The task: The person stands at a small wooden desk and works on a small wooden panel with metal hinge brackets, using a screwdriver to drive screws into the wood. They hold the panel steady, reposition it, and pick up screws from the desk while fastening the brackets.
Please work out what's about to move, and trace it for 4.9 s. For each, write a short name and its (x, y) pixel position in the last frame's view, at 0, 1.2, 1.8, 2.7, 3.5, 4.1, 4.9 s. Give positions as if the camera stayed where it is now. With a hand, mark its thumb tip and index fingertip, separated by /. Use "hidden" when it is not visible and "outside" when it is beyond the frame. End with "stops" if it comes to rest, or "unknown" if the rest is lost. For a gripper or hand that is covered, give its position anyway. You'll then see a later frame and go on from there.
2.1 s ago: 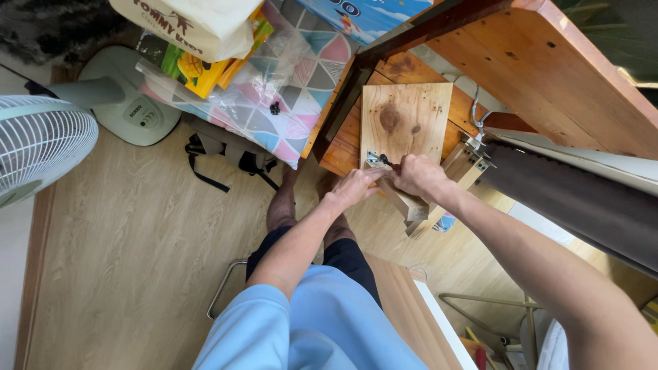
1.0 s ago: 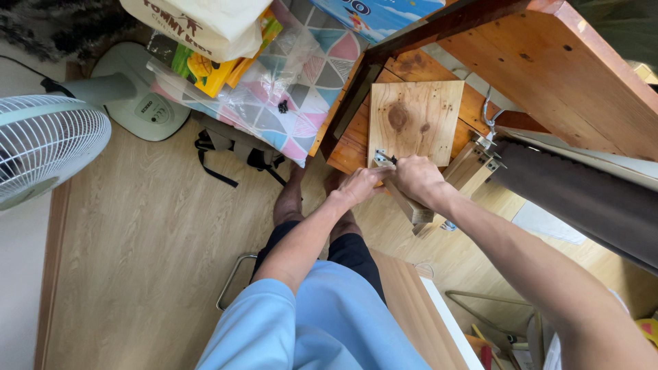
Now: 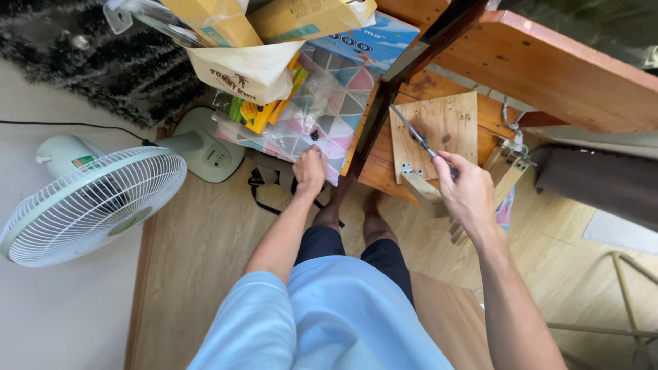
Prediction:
purple-handled screwdriver: (425, 145) (452, 185) (464, 194) (463, 194) (445, 171) (444, 167) (429, 168)
left hand: (322, 152)/(320, 152) (322, 141)/(317, 139) (410, 162)/(411, 159) (414, 170)/(413, 167) (403, 164)/(415, 162) (405, 164)/(417, 158) (456, 200)/(451, 198)
right hand: (436, 160)/(440, 155) (459, 200)/(463, 196) (472, 208)/(477, 202) (473, 204)/(475, 200) (453, 176)/(454, 175) (451, 171)/(452, 171) (442, 177)/(440, 171)

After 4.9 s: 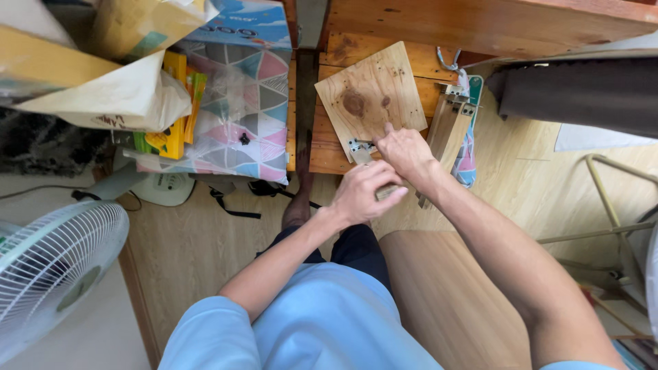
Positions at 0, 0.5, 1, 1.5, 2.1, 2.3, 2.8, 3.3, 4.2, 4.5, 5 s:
purple-handled screwdriver: (372, 145) (375, 146) (367, 141) (363, 138) (362, 141) (363, 139) (366, 137) (358, 140) (387, 159) (391, 212) (339, 232)
wooden leg with metal brackets: (372, 173) (362, 167) (354, 165) (352, 164) (354, 162) (355, 161) (358, 161) (358, 160) (355, 177) stops
left hand: (398, 189)/(393, 186) (387, 188)/(387, 190) (384, 182)/(381, 184) (387, 185)/(384, 185) (382, 187)/(384, 182) (382, 187)/(383, 183) (383, 194)/(383, 183) (383, 193)/(384, 182) (331, 182)/(333, 179) (265, 197)/(264, 198) (218, 172)/(215, 167)
right hand: (389, 152)/(385, 144) (380, 141)/(388, 154) (384, 149)/(386, 143) (382, 145)/(372, 128) (365, 140)/(376, 152) (377, 145)/(378, 129) (371, 135)/(380, 143) (378, 147)/(381, 144) (399, 169)/(399, 159) (398, 223)/(398, 213) (348, 248)/(352, 233)

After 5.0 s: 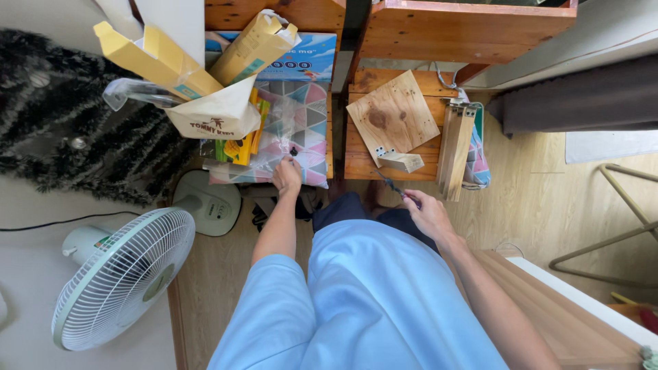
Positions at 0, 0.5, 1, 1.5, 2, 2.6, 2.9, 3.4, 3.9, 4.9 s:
purple-handled screwdriver: (396, 189) (383, 175) (384, 179) (382, 179) (399, 194) (431, 190) (449, 188) (478, 183) (495, 179) (445, 152)
left hand: (296, 157)/(292, 155) (297, 149)/(291, 144) (296, 146)/(289, 148) (294, 149)/(291, 146) (316, 163)/(314, 172) (360, 175)/(357, 171) (387, 179)/(384, 174) (429, 174)/(425, 169) (443, 167)/(438, 164) (422, 131)/(423, 128)
right hand: (406, 199)/(406, 191) (389, 184)/(391, 177) (391, 188)/(392, 181) (388, 188)/(389, 181) (404, 203)/(404, 196) (441, 199)/(437, 192) (461, 196)/(460, 191) (497, 190)/(495, 189) (514, 186)/(510, 184) (458, 163)/(457, 156)

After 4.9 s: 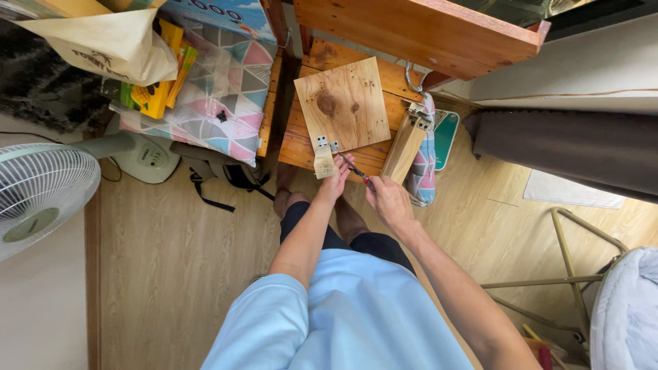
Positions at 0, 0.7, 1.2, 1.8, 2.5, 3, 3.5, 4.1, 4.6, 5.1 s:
purple-handled screwdriver: (359, 173) (349, 158) (341, 148) (352, 151) (351, 154) (347, 151) stops
wooden leg with metal brackets: (324, 161) (324, 161) (324, 161) (327, 149) (323, 146) stops
left hand: (343, 142)/(348, 137) (339, 136)/(339, 134) (335, 150)/(335, 146) (339, 124)/(343, 140) (323, 115)/(335, 131) stops
right hand: (368, 189)/(370, 181) (360, 172)/(360, 166) (350, 149)/(352, 151) (358, 153)/(354, 145) (355, 160)/(357, 155) (345, 147)/(354, 153) (347, 147)/(354, 154) (354, 154)/(356, 152) (349, 150)/(358, 155) (347, 162)/(354, 164)

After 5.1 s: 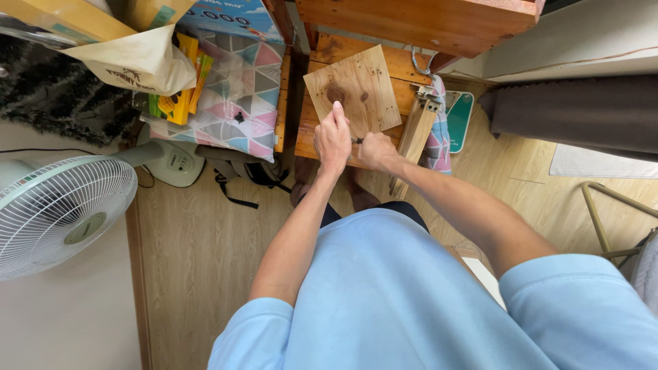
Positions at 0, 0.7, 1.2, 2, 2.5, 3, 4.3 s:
purple-handled screwdriver: (359, 141) hidden hidden (384, 144) (445, 139) (426, 156) (430, 178)
wooden leg with metal brackets: (416, 140) (416, 140) (416, 140) (416, 140) (416, 140) (419, 145) (403, 132)
left hand: (337, 103)/(347, 124) (336, 103)/(346, 122) (335, 105)/(346, 124) (338, 108)/(340, 126) (369, 128)/(363, 129) (384, 167)/(380, 166) (413, 178)/(416, 144)
right hand: (363, 149)/(370, 151) (363, 149)/(360, 147) (346, 145)/(358, 138) (381, 148)/(386, 139) (434, 137)/(438, 141) (408, 155)/(430, 156) (408, 115)/(408, 130)

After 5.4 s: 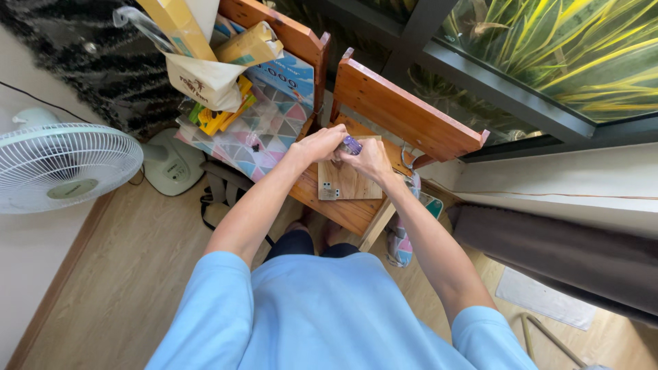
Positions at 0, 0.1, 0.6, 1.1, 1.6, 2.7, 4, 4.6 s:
purple-handled screwdriver: (352, 146) (350, 143) (348, 134) (353, 146) (351, 157) (349, 160) (345, 166) (344, 171)
wooden leg with metal brackets: (337, 150) (333, 147) (309, 127) (297, 107) (297, 108) (300, 109) stops
left hand: (336, 158)/(343, 145) (336, 156)/(343, 143) (330, 151)/(337, 127) (320, 135)/(324, 121) (316, 135)/(319, 121) stops
right hand: (340, 154)/(350, 154) (338, 153)/(349, 154) (334, 132)/(340, 146) (342, 148)/(348, 158) (340, 159)/(343, 165) (338, 162)/(342, 164) (333, 168)/(336, 175) (333, 171)/(336, 179)

